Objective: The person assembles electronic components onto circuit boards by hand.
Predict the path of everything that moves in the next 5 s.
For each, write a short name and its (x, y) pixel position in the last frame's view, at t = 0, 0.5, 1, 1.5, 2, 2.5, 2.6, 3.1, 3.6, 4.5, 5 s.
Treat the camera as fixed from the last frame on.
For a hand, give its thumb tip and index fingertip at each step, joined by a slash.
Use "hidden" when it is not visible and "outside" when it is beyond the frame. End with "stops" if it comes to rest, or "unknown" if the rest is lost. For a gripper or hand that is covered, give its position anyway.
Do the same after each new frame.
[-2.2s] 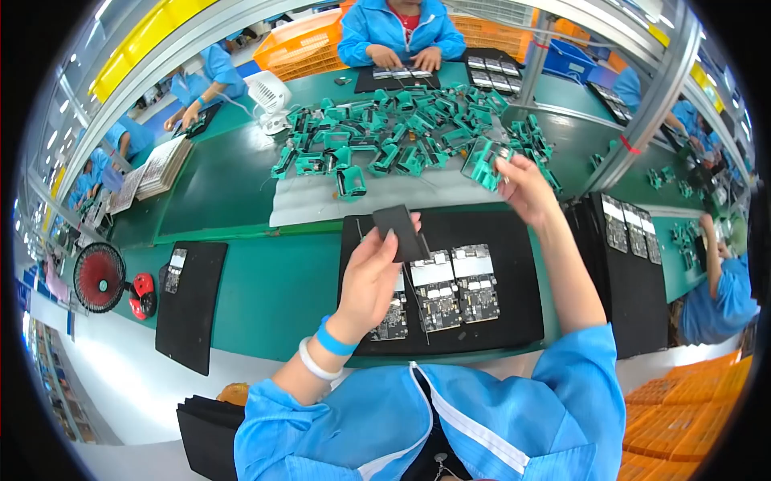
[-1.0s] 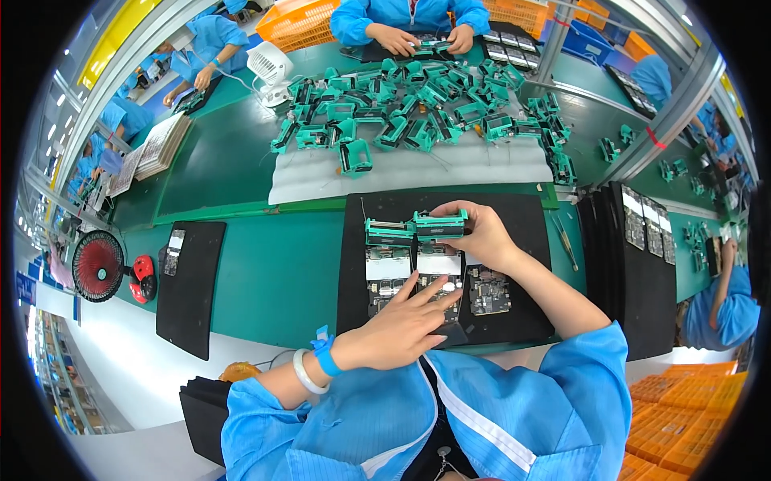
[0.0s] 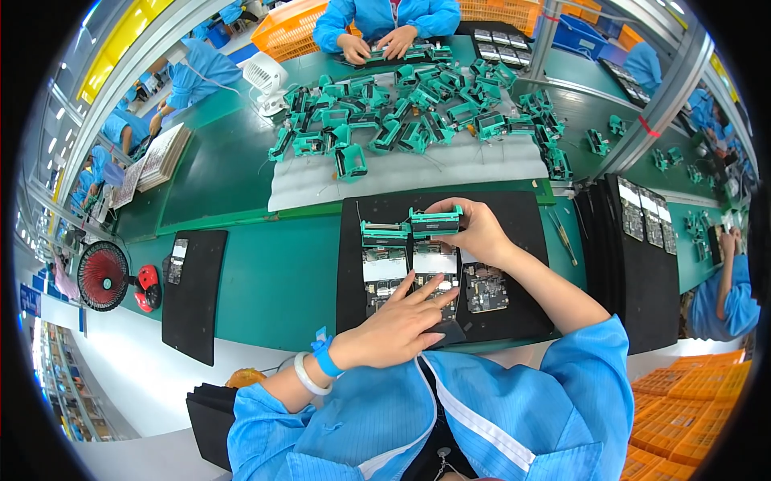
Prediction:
small black square card: (447, 333) (436, 281) (441, 266) (445, 264) (414, 268) (400, 283) (409, 282) (444, 225) (481, 310) (464, 325) (455, 270)
green plastic module: (435, 221) (429, 227) (426, 227) (428, 226) (386, 233) (366, 235) stops
green plastic module: hidden hidden hidden hidden hidden (495, 160) (505, 161) (476, 229) (539, 182) (439, 224) (442, 226)
left hand: (439, 338)/(426, 331) (423, 297)/(431, 276) (422, 279)/(426, 267) (428, 276)/(431, 267) (398, 284)/(400, 274) (389, 299)/(390, 287) (396, 290)/(397, 283) (423, 216)/(445, 206) (477, 314)/(464, 306) (454, 332)/(467, 295) (441, 286)/(447, 267)
right hand: (434, 239)/(428, 216) (433, 243)/(425, 221) (429, 245)/(421, 221) (432, 241)/(423, 215) (393, 246)/(384, 221) (494, 163)/(504, 163) (504, 165)/(511, 165) (479, 246)/(482, 227) (543, 204)/(532, 174) (443, 241)/(449, 225) (447, 242)/(450, 226)

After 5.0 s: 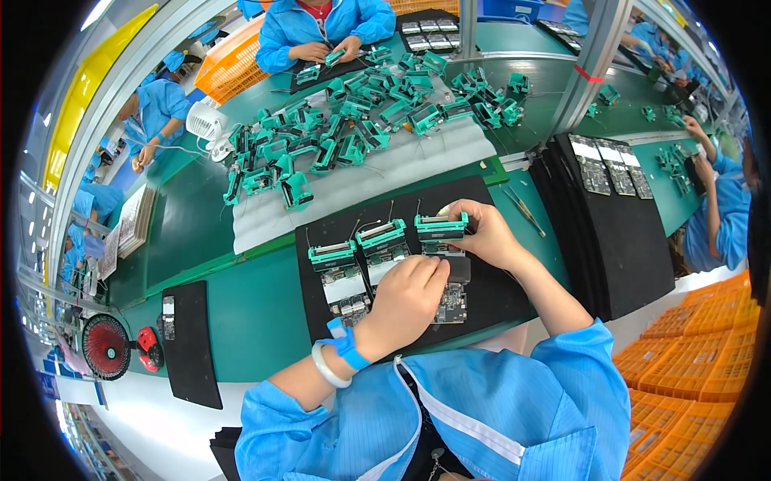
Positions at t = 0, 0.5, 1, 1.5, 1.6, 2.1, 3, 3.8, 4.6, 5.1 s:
small black square card: (455, 269) (458, 264) (451, 264) (451, 259) (450, 259) (452, 263) (365, 222) (305, 323) (232, 321) (171, 350)
green plastic module: (381, 236) (381, 236) (381, 236) (381, 236) (381, 236) (381, 236) (381, 236) (381, 236) (211, 271) (158, 303)
green plastic module: (442, 226) (438, 226) (428, 228) (430, 221) (429, 221) (424, 226) (417, 207) (417, 208) (310, 207) (180, 274)
green plastic module: (333, 254) (333, 254) (333, 254) (333, 254) (333, 254) (333, 254) (326, 251) (322, 248) (231, 262) (160, 320)
circuit board with white label: (347, 297) (347, 297) (347, 297) (347, 297) (347, 297) (347, 297) (347, 297) (347, 297) (258, 318) (182, 333)
circuit board with white label: (384, 272) (384, 272) (384, 272) (384, 272) (384, 272) (384, 272) (384, 272) (384, 272) (221, 329) (175, 310)
circuit board with white label: (451, 298) (451, 298) (451, 298) (451, 298) (451, 298) (451, 298) (451, 298) (451, 298) (306, 288) (190, 283)
black foam tray: (411, 266) (411, 266) (411, 266) (411, 266) (411, 266) (411, 266) (411, 266) (397, 274) (296, 290) (190, 307)
left hand: (441, 286)/(447, 267) (442, 276)/(446, 262) (436, 280)/(438, 269) (435, 276)/(436, 267) (436, 276)/(437, 266) (435, 275)/(439, 266) (355, 222)/(366, 207) (296, 325)/(300, 336) (224, 330)/(229, 314) (171, 354)/(173, 349)
right hand: (447, 242)/(450, 226) (443, 240)/(450, 226) (438, 241)/(440, 225) (437, 237)/(438, 220) (435, 237)/(436, 219) (430, 238)/(429, 221) (423, 210)/(432, 184) (523, 223)/(515, 211) (402, 271)/(390, 188) (218, 249)/(224, 231)

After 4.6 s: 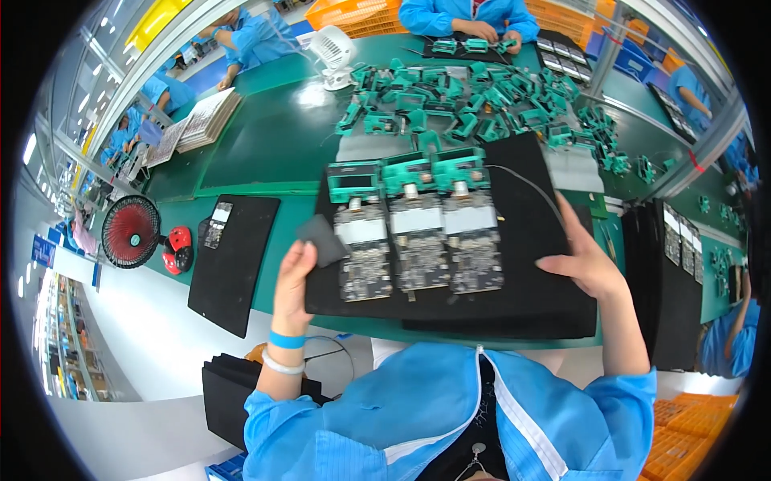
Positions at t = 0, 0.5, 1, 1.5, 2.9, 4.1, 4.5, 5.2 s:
small black square card: (322, 240) (209, 243) (253, 208) (315, 166) (399, 332) (510, 302) (514, 311) (539, 315)
green plastic module: (407, 172) (236, 190) hidden hidden hidden hidden hidden hidden
green plastic module: (459, 168) (259, 171) hidden hidden hidden hidden hidden hidden
green plastic module: (354, 180) (212, 208) hidden hidden hidden hidden hidden hidden
circuit board with white label: (363, 249) (232, 231) hidden hidden hidden hidden hidden hidden
circuit board with white label: (419, 240) (256, 205) hidden hidden hidden hidden hidden hidden
circuit board with white label: (472, 239) (277, 182) hidden hidden hidden hidden hidden hidden
black foam tray: (436, 238) (259, 208) (271, 140) (287, 128) (287, 128) hidden hidden hidden
black foam tray: (678, 277) (678, 277) (678, 277) (660, 293) (505, 267) (519, 261) stops
circuit board with white label: (672, 234) (672, 234) (672, 234) (658, 236) (449, 300) (491, 242) stops
circuit board with white label: (687, 245) (687, 245) (687, 245) (675, 247) (461, 251) (534, 254) (539, 247) (539, 247)
circuit board with white label: (698, 255) (698, 255) (698, 255) (691, 260) (472, 207) (553, 277) (553, 277) (565, 267)
left hand: (309, 246)/(320, 232) (206, 247)/(211, 243) (245, 153)/(254, 153) (300, 174)/(309, 163) (385, 328)/(401, 314) (503, 304)/(487, 296) (510, 312)/(495, 303) (540, 313)/(528, 302)
right hand: (541, 263)/(548, 189) (321, 163)/(330, 150) (552, 212)/(530, 193) (697, 282)/(701, 281) (495, 182)/(495, 180) (605, 254)/(614, 241) (611, 244)/(613, 241) (569, 283)/(569, 262)

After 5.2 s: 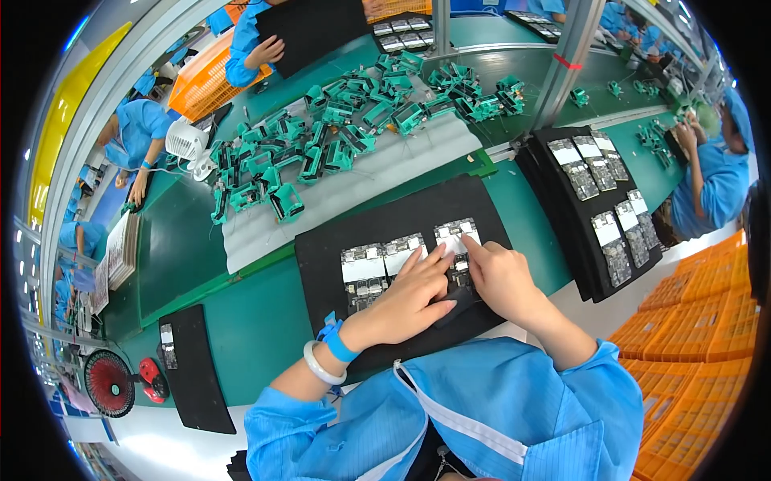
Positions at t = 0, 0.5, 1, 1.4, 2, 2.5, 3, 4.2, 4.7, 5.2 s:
small black square card: (452, 310) (451, 306) (450, 306) (450, 307) (407, 328) (405, 319) (405, 320) hidden (368, 339) (349, 307)
circuit board with white label: (364, 274) (364, 274) (364, 274) (364, 274) (364, 274) (364, 274) (364, 274) (363, 292) (371, 299) (377, 312)
circuit board with white label: (405, 256) (405, 256) (405, 256) (405, 256) (411, 277) (407, 275) (410, 277) (412, 286) stops
left hand: (452, 307)/(433, 303) (449, 300)/(429, 299) (448, 300)/(428, 299) (448, 300)/(429, 297) (403, 325)/(383, 324) (401, 318)/(381, 317) (400, 318)/(380, 317) unknown
right hand: (475, 260)/(465, 239) (466, 267)/(458, 244) (468, 268)/(457, 245) (466, 266)/(457, 244) (432, 282)/(420, 262) (426, 286)/(415, 264) (427, 285)/(415, 263) (380, 304)/(365, 283) (406, 270)/(398, 246) (483, 135)/(490, 129)

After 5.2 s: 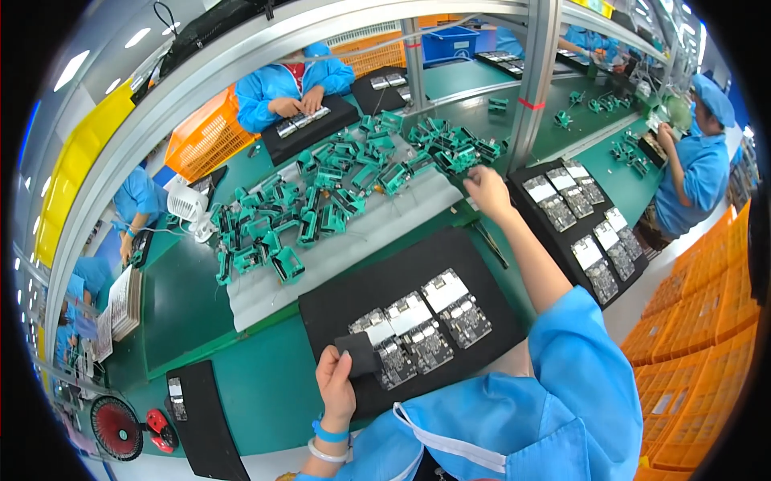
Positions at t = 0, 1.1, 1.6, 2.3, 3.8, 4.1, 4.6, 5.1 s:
small black square card: (357, 355) (371, 335) (374, 334) (379, 322) hidden (380, 379) (366, 357) (381, 340)
green plastic module: hidden hidden hidden (364, 227) (350, 306) (348, 313) stops
left hand: (343, 354)/(349, 358) (365, 333)/(369, 344) (369, 330)/(371, 343) (373, 332)/(364, 327) (400, 398)/(389, 396) (374, 387)/(369, 383) (355, 372)/(351, 361) (373, 358)/(371, 346)
right hand: (469, 184)/(475, 177) (475, 135)/(475, 130) (465, 124)/(451, 113) (389, 210)/(361, 198) (367, 317)/(363, 299) (362, 321)/(359, 303) stops

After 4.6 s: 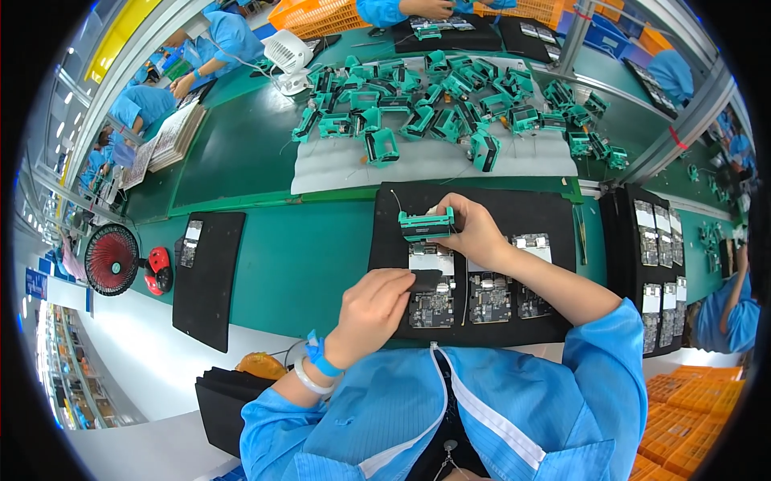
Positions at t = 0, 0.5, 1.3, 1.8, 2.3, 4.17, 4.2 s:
small black square card: (424, 280) (445, 269) (446, 269) (437, 262) (465, 249) (477, 314) (477, 313)
green plastic module: (484, 150) (484, 150) (484, 150) (483, 144) (486, 221) (481, 222) (480, 221)
left hand: (404, 291)/(408, 277) (426, 284)/(433, 271) (428, 282)/(431, 273) (419, 273)/(425, 263) (453, 256)/(452, 238) (467, 317)/(481, 283) (468, 317)/(479, 285)
right hand: (430, 238)/(438, 220) (430, 243)/(438, 226) (433, 244)/(434, 223) (478, 156)/(491, 147) (487, 246)/(471, 200) (481, 235)/(486, 217) (480, 236)/(485, 218)

